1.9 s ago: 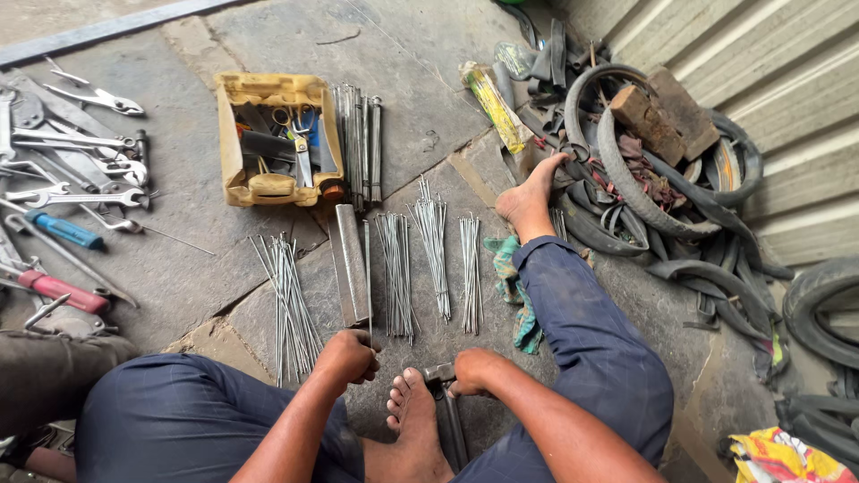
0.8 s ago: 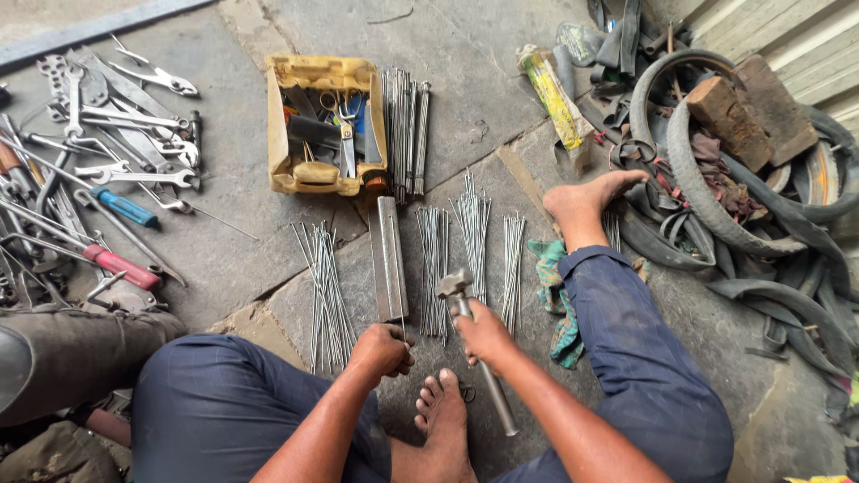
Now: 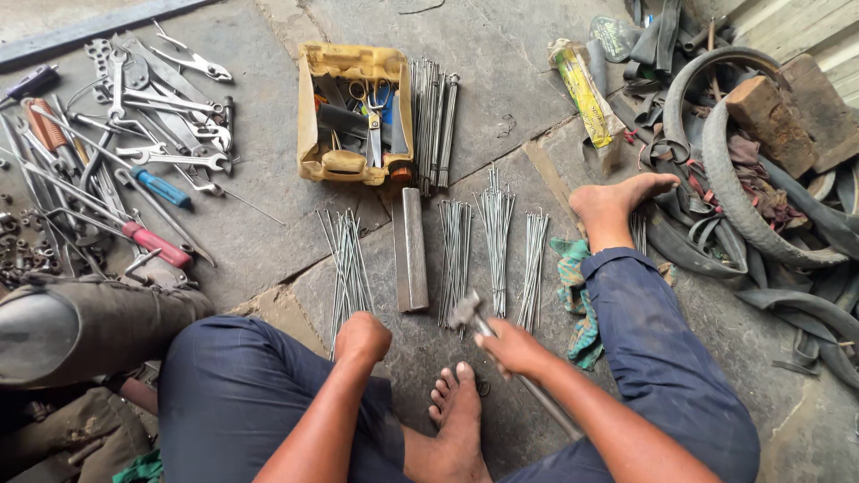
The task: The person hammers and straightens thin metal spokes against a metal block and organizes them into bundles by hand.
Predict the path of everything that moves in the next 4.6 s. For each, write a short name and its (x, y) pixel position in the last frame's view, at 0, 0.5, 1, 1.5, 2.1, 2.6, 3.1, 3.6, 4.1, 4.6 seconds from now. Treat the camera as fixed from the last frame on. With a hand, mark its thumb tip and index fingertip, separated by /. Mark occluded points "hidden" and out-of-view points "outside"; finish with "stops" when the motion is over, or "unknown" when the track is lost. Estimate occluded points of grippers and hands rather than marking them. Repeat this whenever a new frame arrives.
steel hammer: (507, 357) (509, 384) (495, 385) stops
thin metal spoke: hidden hidden hidden hidden (476, 283) (498, 260) (462, 263) (440, 275) (430, 269) (456, 259)
left hand: (378, 336)/(375, 339) (366, 329)/(356, 325) (391, 319)/(389, 327) (402, 322)/(396, 326) (406, 323)/(401, 324) (408, 323)/(405, 323) (451, 325)/(457, 328) (442, 323)/(451, 327) (432, 311)/(440, 315) (411, 304)/(417, 303)
right hand: (481, 340)/(485, 344) (496, 384)/(505, 381) (480, 288)/(490, 287) (463, 269)/(471, 265) (476, 268)/(475, 260) (489, 265)/(485, 260) (453, 287)/(447, 280) (442, 288)/(432, 276) (441, 283)/(432, 275) (454, 274)/(445, 265)

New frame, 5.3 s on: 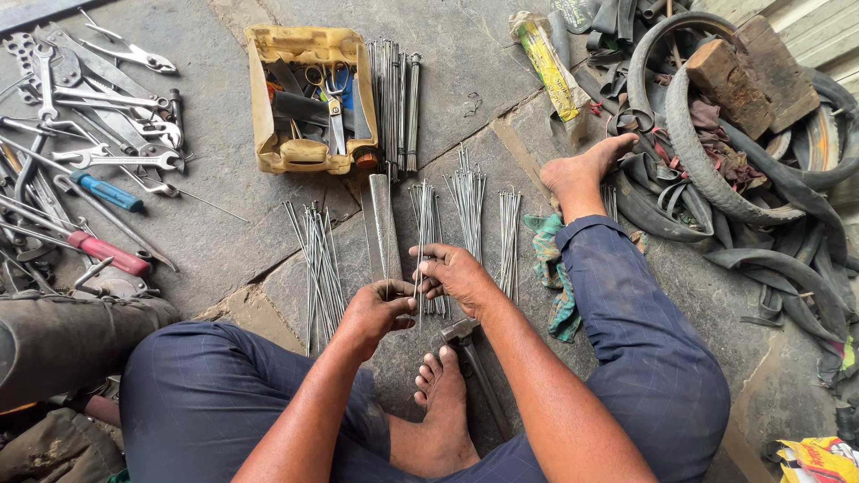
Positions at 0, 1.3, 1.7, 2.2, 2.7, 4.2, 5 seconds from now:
steel hammer: (475, 368) (475, 368) (475, 368) (475, 368) (475, 368) (446, 305) (413, 248)
thin metal spoke: (420, 255) (372, 257) (388, 255) (402, 254) (424, 306) (387, 252) (390, 264)
thin metal spoke: hidden (449, 270) (463, 266) (444, 240) stops
left hand: (415, 300)/(416, 296) (380, 274)/(408, 273) (395, 283)/(423, 286) (422, 301)/(430, 310) (423, 332)/(420, 343) (400, 314)/(402, 323) (400, 314)/(403, 323)
right hand: (422, 264)/(412, 253) (446, 250)/(440, 254) (458, 266)/(460, 266) (411, 279)/(411, 271) (441, 281)/(429, 271) (426, 282)/(430, 279) (408, 235)/(413, 227)

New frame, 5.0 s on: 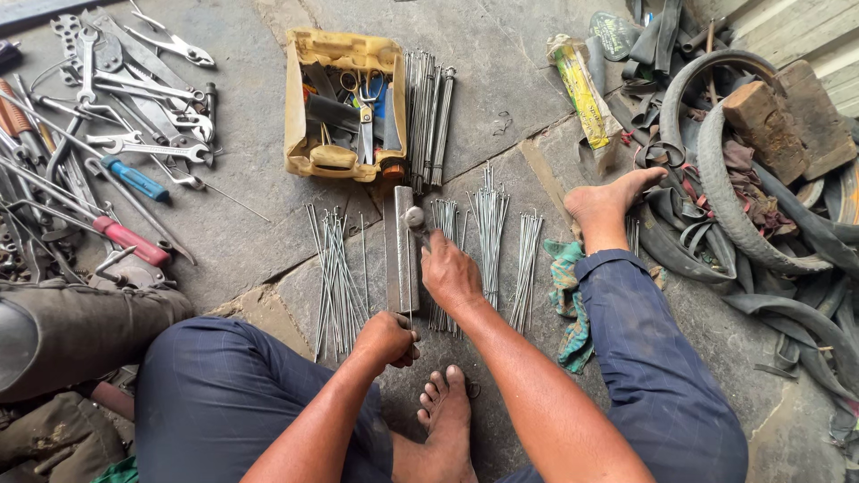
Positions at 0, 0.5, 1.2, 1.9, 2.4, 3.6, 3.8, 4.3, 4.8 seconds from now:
steel hammer: (438, 268) (440, 272) (454, 317) (479, 332) (506, 384) (494, 406) (494, 406) (494, 406) (499, 392)
thin metal spoke: hidden hidden hidden hidden hidden hidden (435, 365) (440, 307) (415, 268)
left hand: (415, 331)/(417, 340) (415, 335)/(417, 344) (416, 335)/(418, 341) (417, 335)/(418, 342) (359, 286)/(377, 281) (399, 312)/(401, 317) (415, 334)/(423, 351) (436, 354)/(436, 360) (419, 325)/(421, 326)
right hand: (431, 252)/(436, 245) (430, 255)/(437, 243) (439, 302)/(447, 285) (456, 317)/(467, 313) (496, 389)/(485, 366) (461, 319)/(460, 311) (480, 314)/(480, 302) (493, 311)/(500, 305) (485, 393)/(491, 380)

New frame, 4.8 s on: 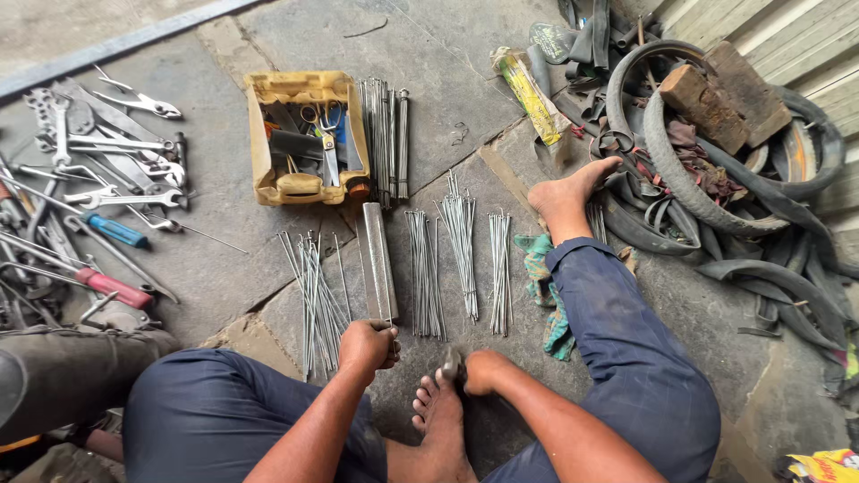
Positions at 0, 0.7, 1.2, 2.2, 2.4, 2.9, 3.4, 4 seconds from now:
steel hammer: (481, 384) (423, 308) (417, 307) (435, 306) (431, 307) (421, 308) (415, 289) (433, 300)
right hand: (470, 389)/(476, 376) (404, 292)/(409, 282) (401, 293)/(408, 281) (416, 291)/(424, 291) (412, 290)/(420, 290) (403, 293)/(411, 280) (397, 273)/(406, 267) (413, 282)/(422, 281)

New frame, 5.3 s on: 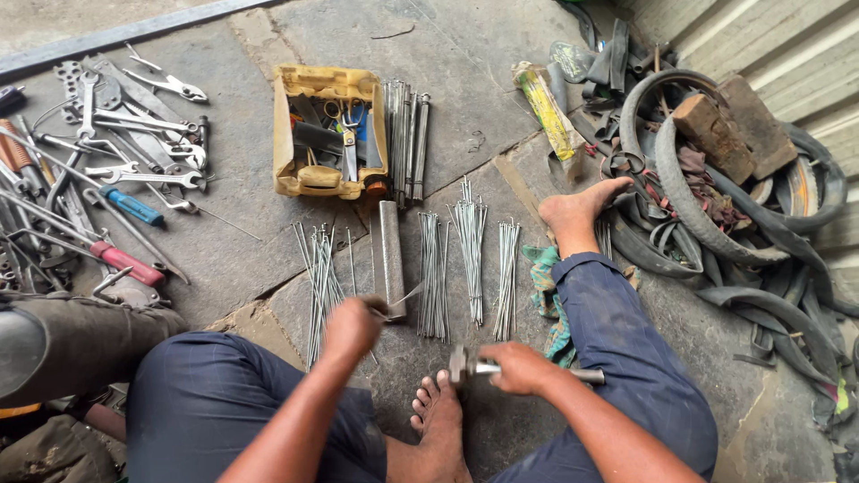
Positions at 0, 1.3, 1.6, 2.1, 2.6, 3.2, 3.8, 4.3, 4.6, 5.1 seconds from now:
steel hammer: (513, 370) (499, 386) stops
thin metal spoke: hidden (451, 290) (447, 289) (408, 295) (445, 295) (450, 308) (451, 307) (447, 306) (445, 296) (410, 336)
thin metal spoke: hidden hidden hidden (410, 326) (395, 294) (350, 293) (356, 291) (349, 295) hidden hidden
left hand: (377, 311)/(388, 309) (310, 308)/(298, 291) (323, 303)/(312, 296) (406, 331)/(410, 336) (400, 325)/(402, 332) (363, 324)/(356, 327) (360, 318)/(368, 317) (358, 325)/(358, 325) (344, 323)/(339, 326) (409, 360)/(411, 366)
right hand: (492, 380)/(482, 362) (447, 294)/(454, 295) (448, 289)/(450, 289) (412, 297)/(412, 296) (447, 299)/(448, 298) (454, 316)/(455, 315) (455, 314)/(455, 313) (450, 313)/(451, 312) (453, 308)/(453, 301) (421, 315)/(416, 302)

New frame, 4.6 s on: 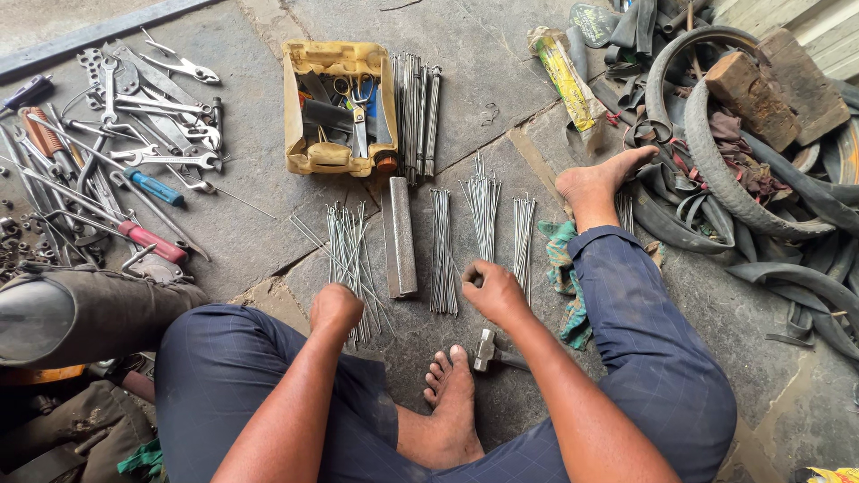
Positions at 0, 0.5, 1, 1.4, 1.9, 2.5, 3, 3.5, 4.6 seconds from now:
steel hammer: (514, 361) (514, 361) (517, 358) (508, 340) (434, 247) (433, 261) (429, 250) (430, 252) (438, 240)
thin metal spoke: (456, 271) (422, 311) (403, 269) (403, 261) (403, 255) stops
left hand: (357, 300)/(352, 303) (422, 335)/(424, 341) (413, 316)/(413, 319) stops
right hand: (465, 283)/(465, 277) (432, 290)/(427, 277) (506, 373)/(511, 351) (485, 341)/(487, 331) (421, 235)/(427, 227) (419, 245)/(424, 232) (417, 235)/(423, 225) (418, 239)/(423, 231) (423, 230)/(429, 224)

